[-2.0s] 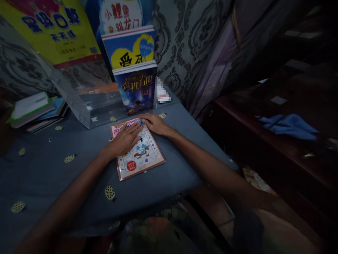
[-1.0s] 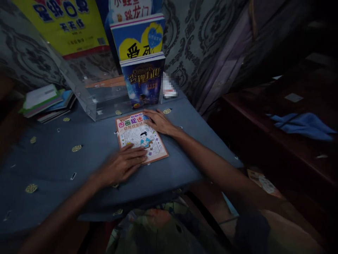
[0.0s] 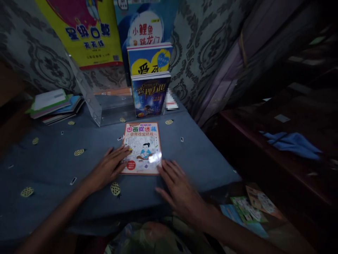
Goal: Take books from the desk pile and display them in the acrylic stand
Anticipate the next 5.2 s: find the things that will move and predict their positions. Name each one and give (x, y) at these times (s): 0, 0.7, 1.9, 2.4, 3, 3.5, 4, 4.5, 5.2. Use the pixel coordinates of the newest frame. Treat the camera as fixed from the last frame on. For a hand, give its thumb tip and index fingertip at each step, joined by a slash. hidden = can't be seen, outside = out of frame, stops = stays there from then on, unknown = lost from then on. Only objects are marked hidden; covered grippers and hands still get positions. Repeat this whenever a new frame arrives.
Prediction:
left hand: (125, 163)/(131, 152) (154, 162)/(156, 153) (159, 149)/(157, 152) (159, 152)/(156, 151) (155, 155)/(153, 147) (155, 168)/(155, 162) (154, 166)/(154, 163) (149, 142)/(152, 133) (123, 130)/(126, 126)
right hand: (155, 190)/(153, 167) (154, 176)/(144, 170) (178, 146)/(173, 135) (169, 150)/(163, 148) (147, 130)/(143, 124) (148, 130)/(144, 125) (157, 152)/(150, 143) (163, 166)/(154, 159) (128, 154)/(124, 147)

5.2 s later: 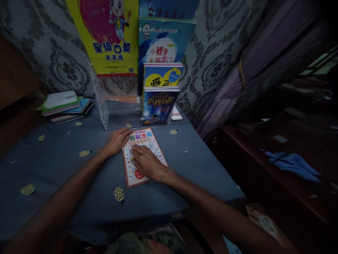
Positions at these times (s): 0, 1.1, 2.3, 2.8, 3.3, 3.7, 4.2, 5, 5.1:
orange-bordered picture puzzle book: (143, 155) (144, 154) (147, 145) (148, 156) (149, 157) (148, 156) (150, 155) (150, 160) (151, 162)
left hand: (129, 135)/(132, 131) (124, 133)/(123, 129) (133, 157)/(137, 148) (133, 169)/(142, 163) (134, 171)/(143, 164) (131, 156)/(139, 146) (166, 188)/(177, 171) (155, 177)/(163, 171) (148, 170)/(154, 158)
right hand: (133, 160)/(129, 152) (146, 135)/(141, 129) (165, 140)/(160, 138) (141, 151)/(130, 148) (152, 137)/(149, 130) (151, 137)/(148, 130) (152, 135)/(147, 129) (164, 170)/(157, 157) (165, 177)/(158, 160)

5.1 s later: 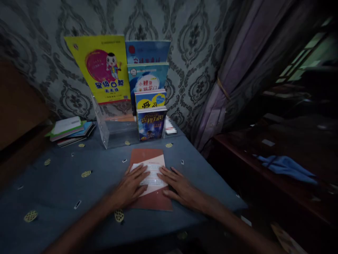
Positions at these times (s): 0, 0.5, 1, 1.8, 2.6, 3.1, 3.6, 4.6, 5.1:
orange-bordered picture puzzle book: (149, 177) (149, 197) (141, 202) (135, 151) (133, 142) (102, 86) (106, 83) (101, 81) (108, 87)
left hand: (146, 186)/(151, 173) (132, 215)/(140, 199) (111, 219)/(126, 200) (123, 151)/(129, 142) (123, 150)/(122, 145) (94, 98)/(89, 92) (98, 95)/(95, 88) unknown

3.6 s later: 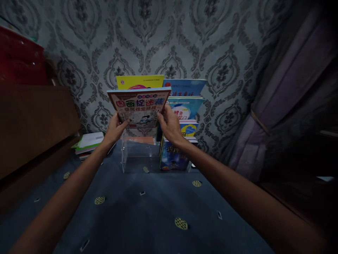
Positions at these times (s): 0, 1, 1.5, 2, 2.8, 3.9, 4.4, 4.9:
orange-bordered picture puzzle book: (140, 110) (136, 107) (139, 112) (140, 121) stops
right hand: (158, 113)/(155, 109) (155, 109)/(151, 109) (156, 113)/(153, 114) (157, 106)/(151, 93) (152, 122)/(142, 115) (152, 125)/(143, 121) (155, 126)/(146, 122) (155, 130)/(146, 126)

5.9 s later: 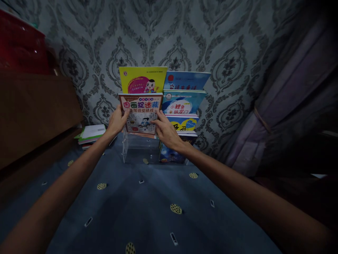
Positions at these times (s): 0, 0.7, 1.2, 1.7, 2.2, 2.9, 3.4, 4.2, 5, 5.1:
small white booklet: (93, 131) (93, 131) (95, 130) (95, 133) (96, 143) (120, 206) (158, 227) (155, 214) (159, 214) (161, 215)
left hand: (129, 108)/(126, 109) (114, 136)/(110, 132) (105, 141)/(98, 131) (93, 141)/(96, 140) (93, 158)/(97, 156) (111, 229)/(123, 219) (154, 234)/(155, 232) (143, 191)/(147, 181) (163, 210)/(173, 204) (167, 226)/(179, 222)
right hand: (158, 127)/(148, 123) (157, 134)/(147, 130) (146, 180)/(136, 174) (146, 192)/(139, 188) (146, 190)/(139, 185) (152, 189)/(146, 185) (148, 200)/(140, 193) (170, 190)/(163, 181) (171, 187)/(163, 176) (169, 187)/(163, 176)

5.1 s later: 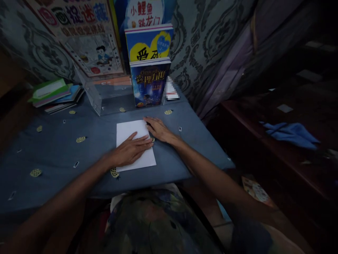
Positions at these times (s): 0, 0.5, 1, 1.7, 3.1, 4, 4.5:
small white booklet: (135, 145) (135, 144) (135, 143) (135, 143) (128, 131) stops
left hand: (143, 150)/(153, 145) (128, 139)/(135, 131) (113, 159)/(122, 152) (146, 177)/(153, 167) (120, 142)/(124, 134) (109, 150)/(113, 142) (144, 150)/(148, 141)
right hand: (146, 125)/(141, 119) (144, 130)/(141, 121) (143, 130)/(140, 122) (144, 130)/(141, 122) (139, 125)/(138, 117) stops

